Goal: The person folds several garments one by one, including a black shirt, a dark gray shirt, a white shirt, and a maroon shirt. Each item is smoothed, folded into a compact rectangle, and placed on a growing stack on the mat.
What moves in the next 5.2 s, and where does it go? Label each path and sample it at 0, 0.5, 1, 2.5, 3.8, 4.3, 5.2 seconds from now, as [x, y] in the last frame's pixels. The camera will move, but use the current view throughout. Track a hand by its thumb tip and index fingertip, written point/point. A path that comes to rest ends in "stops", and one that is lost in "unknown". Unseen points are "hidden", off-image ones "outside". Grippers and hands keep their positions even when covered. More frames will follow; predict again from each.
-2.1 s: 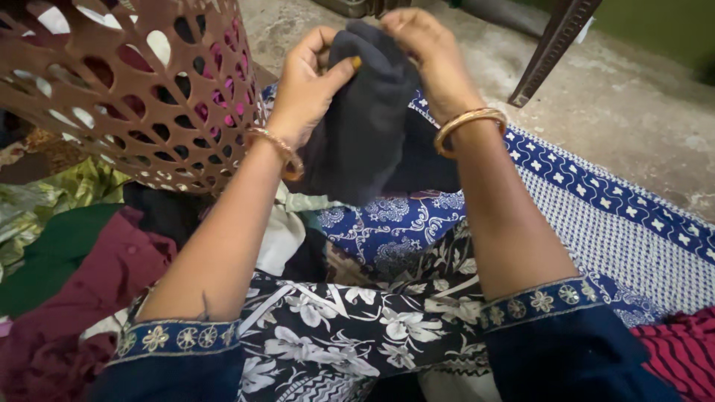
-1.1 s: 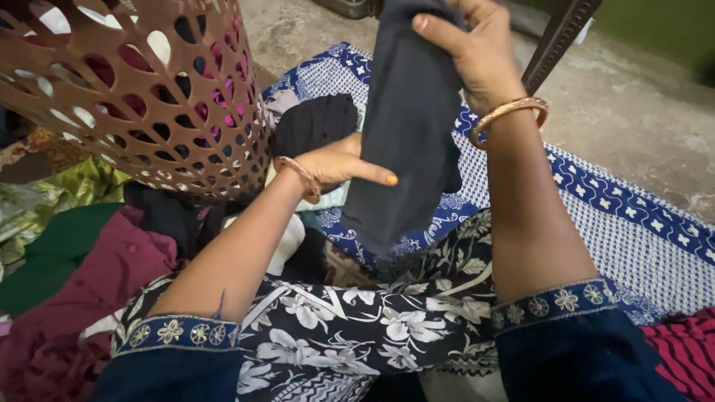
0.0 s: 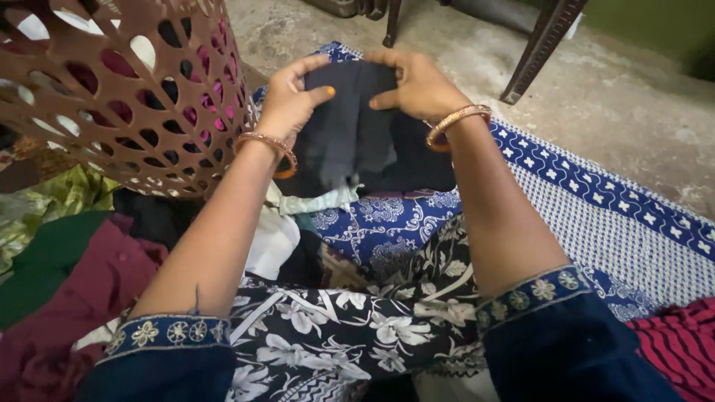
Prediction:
dark gray garment: [350, 121] [380, 140] [371, 85] [374, 140] stops
off-white pants with elastic waistband: [273, 238] [273, 238] [273, 238] [264, 259] [262, 255] [259, 235] [252, 223]
left hand: [333, 92]/[326, 59] [360, 128]/[345, 113] [350, 109]/[352, 93] [256, 241]/[250, 229] [229, 230]/[232, 220] [269, 273]/[269, 253] [229, 123]/[233, 134]
right hand: [369, 103]/[363, 62] [397, 120]/[397, 99] [403, 110]/[386, 95] [302, 236]/[269, 212] [309, 240]/[291, 217] [312, 241]/[292, 217] [260, 213]/[257, 139]

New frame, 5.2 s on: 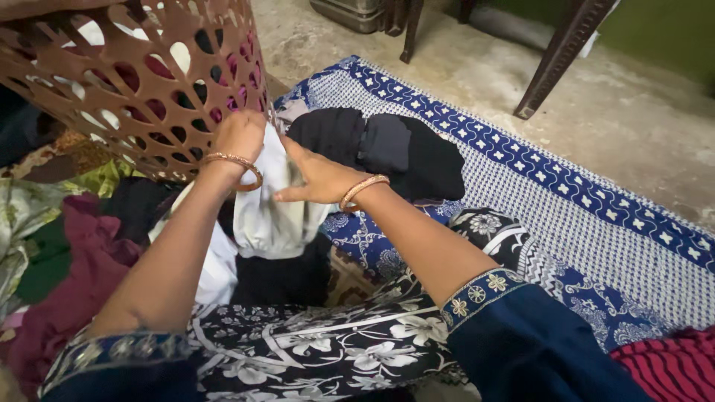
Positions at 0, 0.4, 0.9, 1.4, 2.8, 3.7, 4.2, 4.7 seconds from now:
off-white pants with elastic waistband: [271, 207] [312, 191] [353, 119] [314, 171] [348, 172] [357, 150] [359, 107] [403, 160]
left hand: [255, 118]/[258, 129] [312, 94]/[300, 88] [328, 144]/[322, 132] [314, 93]/[321, 104] [338, 96]/[333, 80] [367, 84]/[360, 76] outside [381, 41]/[376, 23]
right hand: [279, 199]/[280, 132] [302, 146]/[294, 139] [407, 42]/[395, 36] [346, 98]/[351, 84] [348, 115]/[338, 68] [387, 103]/[388, 86] outside [455, 53]/[449, 22]

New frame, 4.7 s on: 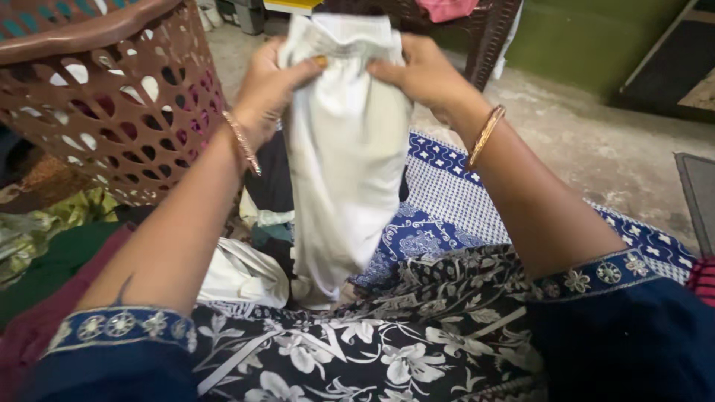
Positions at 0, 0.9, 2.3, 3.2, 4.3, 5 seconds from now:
off-white pants with elastic waistband: [344, 156] [341, 176] [325, 142] [321, 127] [327, 199] [342, 223]
left hand: [315, 63]/[312, 52] [344, 109]/[337, 102] [274, 117]/[279, 101] [269, 123]/[258, 112] [211, 195]/[209, 184] [242, 253]/[246, 219]
right hand: [370, 69]/[366, 48] [338, 84]/[338, 53] unknown

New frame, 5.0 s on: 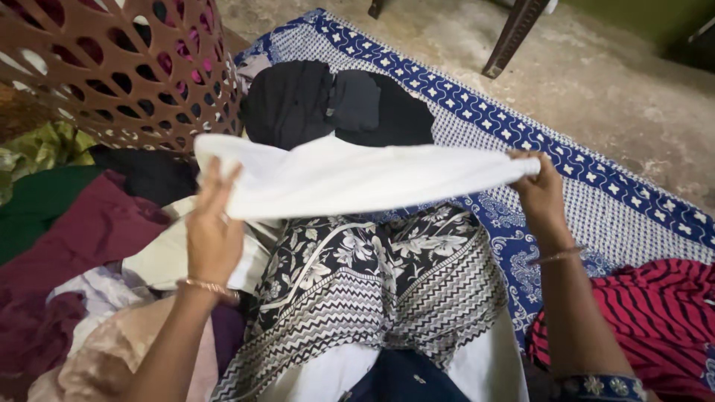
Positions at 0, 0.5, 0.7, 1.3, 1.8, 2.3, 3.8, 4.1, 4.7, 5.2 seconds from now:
off-white pants with elastic waistband: [352, 179] [363, 220] [365, 220] [383, 224] [404, 260] [402, 239] [345, 131] [334, 238] [314, 223] [342, 239]
left hand: [233, 212]/[237, 171] [287, 278]/[285, 237] [315, 314]/[317, 259] [270, 282]/[275, 278] [252, 336]/[257, 333] [349, 253]/[359, 239] [200, 146]/[203, 122] [203, 230]/[177, 231] [177, 232]/[189, 201] [241, 226]/[265, 207]
right hand: [509, 175]/[511, 161] [493, 244]/[478, 210] [479, 266]/[465, 234] [537, 250]/[532, 251] [584, 301]/[572, 283] [493, 256]/[485, 236] [500, 183]/[479, 160] [422, 293]/[397, 276] [291, 265]/[277, 235] [280, 297]/[235, 295]

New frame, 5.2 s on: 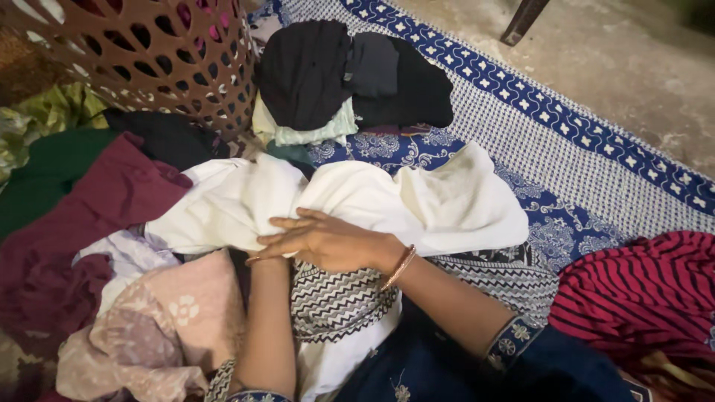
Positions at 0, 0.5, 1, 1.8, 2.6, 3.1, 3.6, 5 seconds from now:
off-white pants with elastic waistband: [357, 203] [345, 199] [287, 194] [382, 209] [400, 198] [499, 111] [478, 79] [277, 190]
left hand: [255, 190]/[278, 172] [229, 190]/[250, 170] [216, 177]/[224, 163] [368, 222]/[346, 182] [291, 144]/[285, 122] outside unknown
right hand: [301, 257]/[257, 254] [293, 213]/[280, 187] [306, 213]/[293, 184] [400, 184]/[408, 148] [329, 261]/[344, 169] [524, 122]/[521, 107] [435, 154]/[437, 98] [459, 143]/[453, 126]

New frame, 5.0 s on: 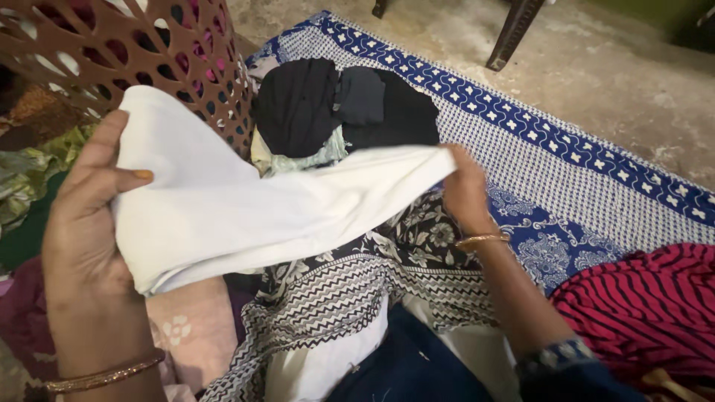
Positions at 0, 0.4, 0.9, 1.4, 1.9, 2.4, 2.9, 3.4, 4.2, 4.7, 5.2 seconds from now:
off-white pants with elastic waistband: [263, 207] [348, 230] [376, 224] [377, 223] [377, 223] [377, 223] [377, 223] [398, 263] [380, 238] [365, 243] [342, 239]
left hand: [142, 186]/[135, 115] [227, 241]/[219, 212] [307, 230]/[293, 199] [347, 310]/[353, 289] [336, 299]/[340, 298] [319, 381]/[319, 386] outside [278, 379]/[292, 376] [347, 229]/[331, 200] [274, 254]/[261, 243] [251, 258]/[234, 208]
right hand: [443, 167]/[437, 151] [483, 225]/[478, 201] [440, 230]/[434, 200] [443, 283]/[441, 269] [458, 277]/[470, 293] [518, 376]/[522, 392] [450, 266]/[438, 242] [336, 256]/[329, 212] [365, 223]/[373, 196] [350, 235]/[347, 202] [371, 227]/[365, 201]

